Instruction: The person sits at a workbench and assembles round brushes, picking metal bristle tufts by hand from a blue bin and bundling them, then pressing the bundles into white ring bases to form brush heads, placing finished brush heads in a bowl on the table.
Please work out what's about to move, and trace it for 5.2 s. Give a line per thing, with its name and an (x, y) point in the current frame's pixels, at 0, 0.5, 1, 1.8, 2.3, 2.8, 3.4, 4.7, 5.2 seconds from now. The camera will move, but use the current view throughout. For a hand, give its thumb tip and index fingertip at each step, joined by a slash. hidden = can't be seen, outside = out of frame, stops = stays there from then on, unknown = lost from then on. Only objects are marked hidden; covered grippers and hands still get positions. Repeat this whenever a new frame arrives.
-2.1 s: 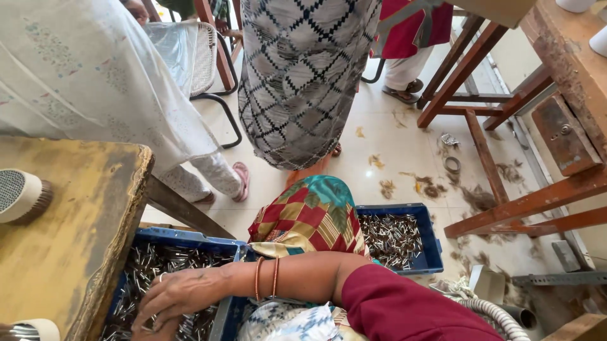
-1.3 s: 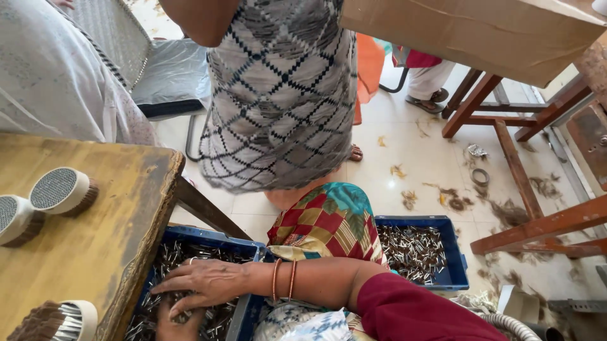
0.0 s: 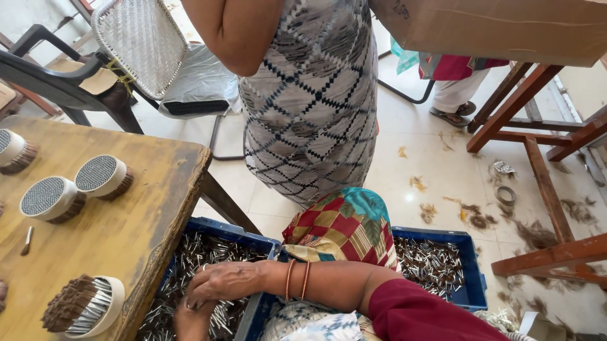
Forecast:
left hand: (215, 297)/(203, 280) (206, 293)/(207, 287) (204, 290)/(203, 280) (194, 285)/(201, 283) (193, 285)/(203, 284) (189, 299)/(197, 299) (214, 289)/(207, 282) unknown
right hand: (202, 304)/(191, 304) (197, 297)/(188, 295) (198, 309)/(183, 301) (196, 310)/(185, 302) (201, 284)/(194, 282) (322, 133)/(362, 86) (190, 277)/(176, 265) (204, 303)/(192, 302) (205, 286)/(190, 286)

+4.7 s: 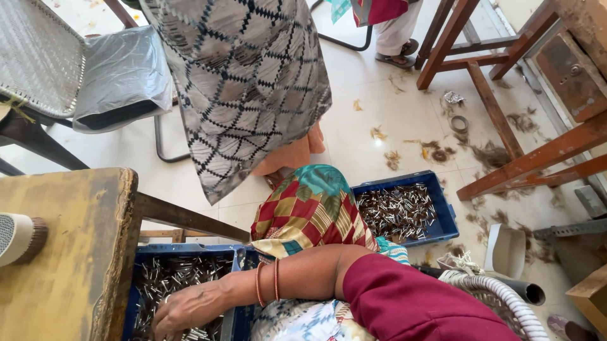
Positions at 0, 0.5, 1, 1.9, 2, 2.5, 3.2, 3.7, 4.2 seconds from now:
bundle of brown bristle tufts with metal ferrules: hidden (168, 329) (159, 330) (157, 336) (148, 326) (170, 336) (170, 336) (168, 326) (166, 335)
right hand: (173, 338)/(159, 340) (166, 324)/(147, 330) (173, 331)/(159, 339) (133, 317)/(113, 319) (135, 326)/(111, 325) (152, 321)/(139, 328) (171, 340)/outside outside outside

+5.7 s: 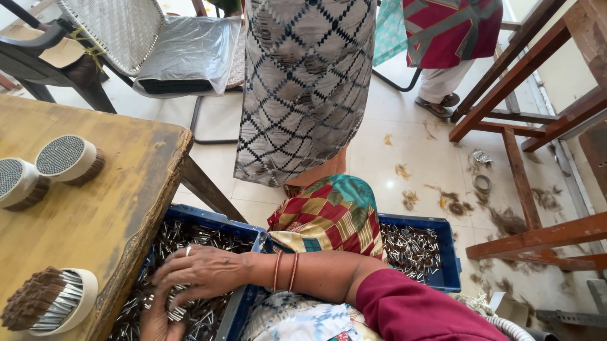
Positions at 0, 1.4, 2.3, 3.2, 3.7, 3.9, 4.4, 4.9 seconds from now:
bundle of brown bristle tufts with metal ferrules: (163, 301) (161, 278) (159, 282) (158, 296) (163, 294) (162, 293) (167, 293) (154, 293)
left hand: (163, 282)/(168, 275) (180, 270)/(169, 265) (182, 272)/(172, 263) (170, 288)/(168, 278) (187, 288)/(174, 279) (188, 288)/(172, 279) (165, 283)/(176, 282) (181, 286)/(170, 274)
right hand: (177, 309)/(158, 292) (163, 278)/(149, 268) (165, 303)/(137, 277) (178, 295)/(163, 288) (186, 298)/(173, 299) (186, 299)/(173, 297) (179, 287)/(174, 277) (182, 299)/(157, 275)

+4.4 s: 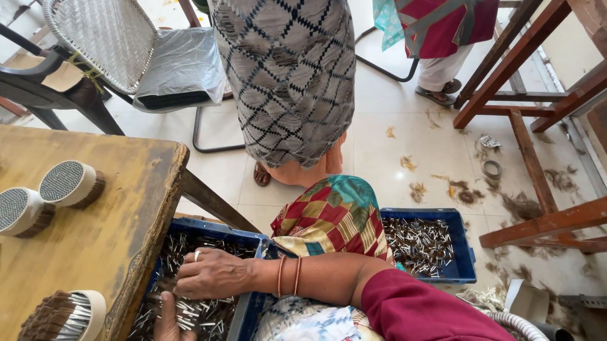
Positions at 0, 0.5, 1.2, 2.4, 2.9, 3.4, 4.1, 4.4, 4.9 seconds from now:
bundle of brown bristle tufts with metal ferrules: (177, 305) (164, 307) (176, 309) (176, 286) (168, 298) (159, 289) (152, 297) (158, 306) (171, 302)
left hand: (174, 296)/(186, 293) (189, 298)/(178, 286) (188, 293)/(184, 284) (189, 284)/(168, 274) (163, 283)/(164, 275) (179, 278)/(167, 276) (174, 290)/(156, 288) (161, 290)/(159, 286) (190, 291)/(180, 271)
right hand: (184, 301)/(178, 291) (189, 312)/(162, 291) (192, 283)/(172, 285) (174, 293)/(155, 290) (168, 296)/(157, 294) (171, 293)/(160, 291) (164, 294)/(158, 290) (168, 306)/(157, 299) (183, 319)/(127, 301)

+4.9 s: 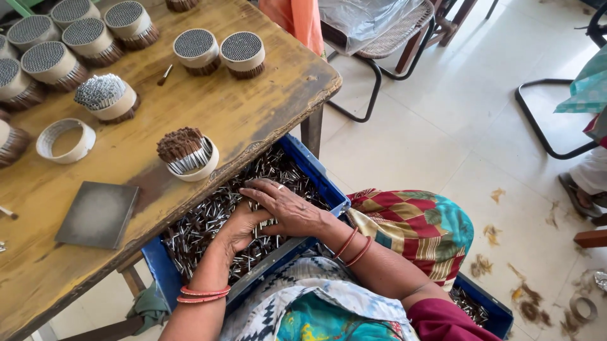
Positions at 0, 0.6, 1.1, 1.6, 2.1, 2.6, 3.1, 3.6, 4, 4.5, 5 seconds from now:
bundle of brown bristle tufts with metal ferrules: (256, 210) (259, 199) (260, 209) (258, 199) (261, 203) (254, 209) (246, 203) (252, 204) (255, 207) (255, 202) (256, 202)
left hand: (274, 213)/(273, 192) (271, 213)/(256, 185) (271, 205)/(268, 195) (270, 215)/(249, 184) (273, 217)/(253, 181) (253, 195)/(257, 189) (263, 204)/(255, 194) (273, 211)/(264, 195) (261, 198)/(260, 193) (268, 205)/(267, 200) (268, 208)/(262, 199)
right hand: (264, 231)/(242, 189) (270, 216)/(255, 208) (277, 200)/(265, 196) (262, 215)/(251, 203) (260, 215)/(251, 203) (268, 202)/(259, 194) (265, 207)/(259, 189) (269, 210)/(264, 190) (269, 211)/(267, 204) (269, 221)/(263, 212) (264, 220)/(258, 205)

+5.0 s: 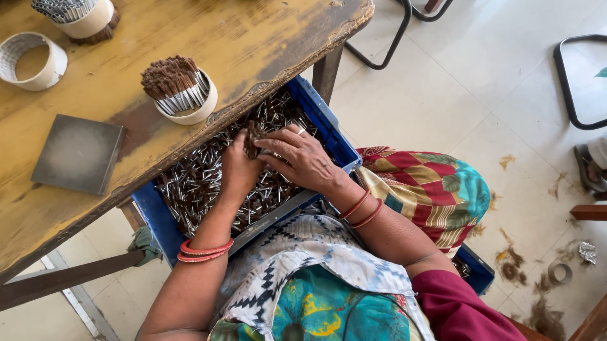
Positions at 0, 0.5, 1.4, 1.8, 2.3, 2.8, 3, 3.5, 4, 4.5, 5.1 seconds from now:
bundle of brown bristle tufts with metal ferrules: (253, 142) (250, 148) (248, 145) (248, 144) (244, 146) (259, 151) (259, 156) (246, 144) (254, 148) (255, 158) (254, 157)
left hand: (266, 150)/(260, 139) (259, 139)/(254, 129) (251, 137)/(254, 129) (255, 138)/(258, 128) (243, 132)/(244, 124) (272, 148)/(273, 136) (277, 160)/(280, 139) (248, 135)/(254, 125) (264, 142)/(263, 132) (279, 163)/(281, 145) (281, 165)/(280, 145)
right hand: (263, 161)/(258, 143) (266, 163)/(263, 145) (269, 157)/(245, 144) (261, 156)/(257, 151) (262, 168)/(252, 163) (270, 144)/(265, 133) (258, 180)/(243, 131) (262, 171)/(251, 162) (274, 139)/(276, 132) (263, 182)/(239, 140) (263, 183)/(242, 141)

